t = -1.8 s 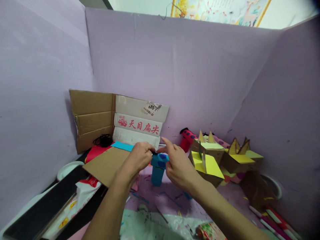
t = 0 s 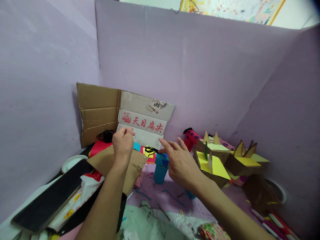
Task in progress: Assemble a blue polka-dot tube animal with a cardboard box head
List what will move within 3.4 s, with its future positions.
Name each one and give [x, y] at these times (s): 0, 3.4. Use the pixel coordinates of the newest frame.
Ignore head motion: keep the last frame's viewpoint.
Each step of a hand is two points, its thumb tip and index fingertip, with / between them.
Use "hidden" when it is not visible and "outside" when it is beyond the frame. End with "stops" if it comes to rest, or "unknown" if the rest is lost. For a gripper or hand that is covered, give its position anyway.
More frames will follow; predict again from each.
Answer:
left hand: [131, 129]/[135, 132] [146, 230]/[145, 217]
right hand: [173, 162]/[159, 140] [193, 189]/[193, 180]

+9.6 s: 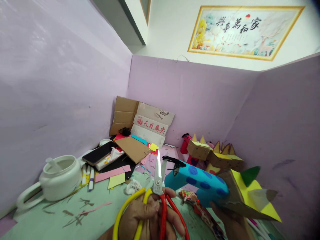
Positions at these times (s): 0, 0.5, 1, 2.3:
blue polka-dot tube animal with box head: [218, 188] [217, 190] [216, 187] [200, 176]
scissors with red and yellow handles: [155, 197] [155, 197] [152, 197] [138, 199]
left hand: [158, 201]/[172, 187] [160, 197]/[170, 193] [159, 192]/[168, 193] [159, 153]/[163, 144]
right hand: [213, 198]/[212, 193] [210, 203]/[207, 191] [209, 201]/[208, 196] [206, 202]/[204, 191]

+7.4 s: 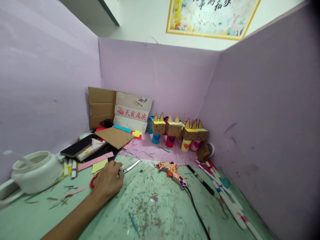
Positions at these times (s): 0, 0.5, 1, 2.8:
scissors with red and yellow handles: [115, 175] [120, 175] [117, 163] [143, 159]
colorful patterned hot glue gun: [171, 170] [172, 169] [180, 158] [182, 157]
left hand: [122, 171]/[124, 167] [108, 181]/[118, 166] [111, 169]/[112, 162] [141, 164]/[139, 162]

